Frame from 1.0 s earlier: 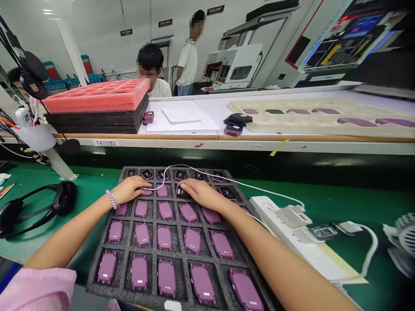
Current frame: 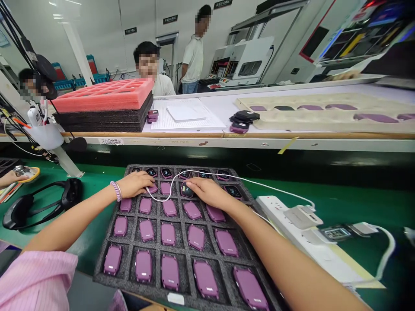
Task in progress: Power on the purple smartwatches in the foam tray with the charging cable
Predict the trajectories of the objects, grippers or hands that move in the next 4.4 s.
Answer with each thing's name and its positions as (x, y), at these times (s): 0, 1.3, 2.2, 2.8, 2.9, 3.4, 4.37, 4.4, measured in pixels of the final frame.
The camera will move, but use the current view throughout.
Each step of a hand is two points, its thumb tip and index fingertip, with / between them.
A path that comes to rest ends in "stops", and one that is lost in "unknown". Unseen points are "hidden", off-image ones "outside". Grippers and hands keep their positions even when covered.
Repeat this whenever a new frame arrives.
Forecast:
white charging cable: (211, 174) (211, 168) (214, 168) (217, 169) (215, 168) (216, 185) (203, 182) (204, 181)
white charging cable: (269, 224) (254, 215) (244, 204) (253, 208) (249, 207) (251, 210) (364, 301) (360, 295)
left hand: (148, 191)/(155, 188) (154, 180)/(157, 184) (152, 180)/(154, 187) (156, 179)/(155, 183) (154, 175)/(152, 178) (127, 199)/(128, 200) (127, 196)/(129, 198) (128, 195)/(130, 198)
right hand: (187, 181)/(182, 184) (177, 183)/(171, 183) (169, 193)/(167, 193) (167, 180)/(166, 186) (166, 180)/(165, 186) (167, 182)/(164, 187) (258, 212)/(253, 217) (258, 215)/(253, 219)

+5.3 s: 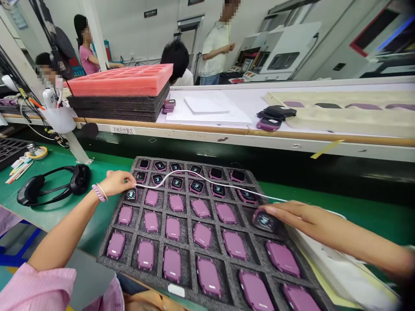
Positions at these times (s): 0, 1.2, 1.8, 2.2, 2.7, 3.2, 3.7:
purple smartwatch: (176, 202) (176, 202) (176, 202) (176, 202) (177, 203) (175, 191) (176, 201)
white charging cable: (220, 184) (235, 178) (232, 178) (235, 179) (233, 176) (235, 172) (236, 172)
white charging cable: hidden hidden (313, 256) (314, 259) (269, 241) (234, 227) (206, 216)
left hand: (137, 182)/(133, 187) (158, 188)/(155, 194) (158, 188)/(152, 196) (157, 187)/(153, 191) (182, 210)/(180, 207) (178, 187)/(177, 189) (180, 191)/(174, 201)

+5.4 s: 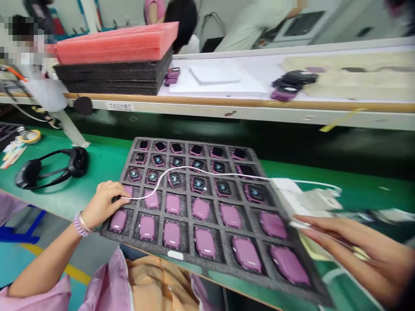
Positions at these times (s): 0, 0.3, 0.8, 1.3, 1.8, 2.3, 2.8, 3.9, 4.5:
purple smartwatch: (273, 225) (273, 225) (275, 218) (271, 222) (269, 221) (269, 224) (260, 184) (200, 181) (213, 192)
white charging cable: (217, 175) (209, 171) (211, 170) (214, 170) (213, 171) (219, 175) (203, 168) (252, 168) (250, 165)
white charging cable: (331, 239) (345, 305) (332, 308) outside outside (327, 285) (326, 253) (238, 223) (240, 226)
left hand: (129, 199)/(130, 200) (130, 199)/(132, 192) (136, 186)/(132, 190) (135, 187)/(131, 193) (136, 186)/(132, 192) (131, 179)/(130, 182) (157, 212)/(156, 200) (207, 181)/(202, 171) (222, 212)/(221, 173)
right hand: (306, 236)/(288, 222) (303, 236)/(283, 232) (284, 220)/(270, 208) (269, 206)/(262, 218) (271, 211)/(256, 213) (274, 219)/(256, 215) (264, 191)/(259, 178) (213, 173)/(200, 179) (232, 188)/(203, 184)

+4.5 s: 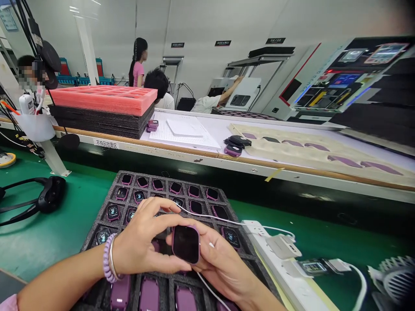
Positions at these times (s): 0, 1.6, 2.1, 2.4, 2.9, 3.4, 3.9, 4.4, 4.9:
purple smartwatch: (186, 244) (163, 208) (162, 212) (161, 214) (161, 216) (162, 218) (161, 219) (161, 219) (161, 222)
purple smartwatch: (209, 272) (209, 272) (209, 272) (209, 272) (209, 272) (214, 266) (219, 269) (215, 268) (211, 266)
purple smartwatch: (180, 263) (180, 263) (180, 263) (180, 263) (180, 263) (180, 263) (180, 263) (180, 263) (187, 256)
white charging cable: (211, 289) outside (238, 307) outside outside outside outside outside outside
left hand: (194, 269)/(192, 223) (171, 222)/(165, 193) unknown
right hand: (201, 242)/(177, 232) (190, 227)/(175, 216) (162, 246)/(161, 226) (205, 251)/(201, 248) (231, 267)/(219, 269) (216, 270)/(205, 259) (211, 254)/(202, 258) (206, 247)/(208, 264) (183, 262)/(180, 261)

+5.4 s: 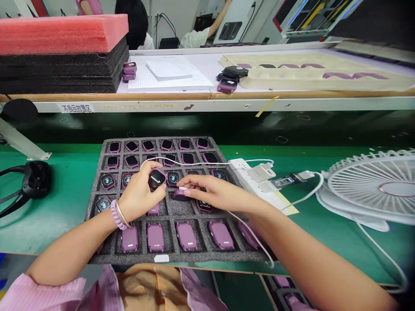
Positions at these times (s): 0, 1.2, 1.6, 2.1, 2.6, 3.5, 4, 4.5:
purple smartwatch: (180, 194) (180, 204) hidden hidden hidden hidden hidden hidden
white charging cable: (253, 235) (283, 216) (289, 222) (293, 217) (292, 218) (295, 218) stops
left hand: (162, 185)/(162, 168) (161, 183)/(159, 167) (158, 180)/(156, 164) (155, 179)/(156, 163) (155, 181)/(157, 165) (156, 184)/(163, 168) stops
right hand: (181, 195)/(175, 192) (171, 192)/(164, 195) (163, 210)/(157, 208) (167, 195)/(166, 201) stops

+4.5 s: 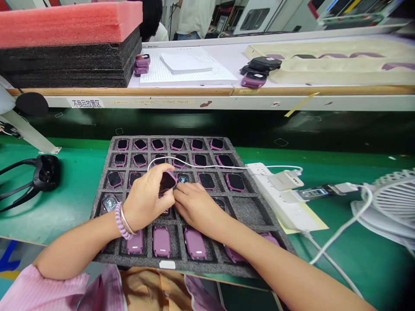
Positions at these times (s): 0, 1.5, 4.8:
purple smartwatch: (167, 182) (165, 182) (192, 197)
white charging cable: (334, 238) (342, 240) (305, 265)
left hand: (163, 187)/(173, 170) (164, 186)/(170, 168) (185, 199)/(193, 181)
right hand: (173, 197)/(173, 203) (172, 198)/(173, 203) (221, 212)/(181, 190)

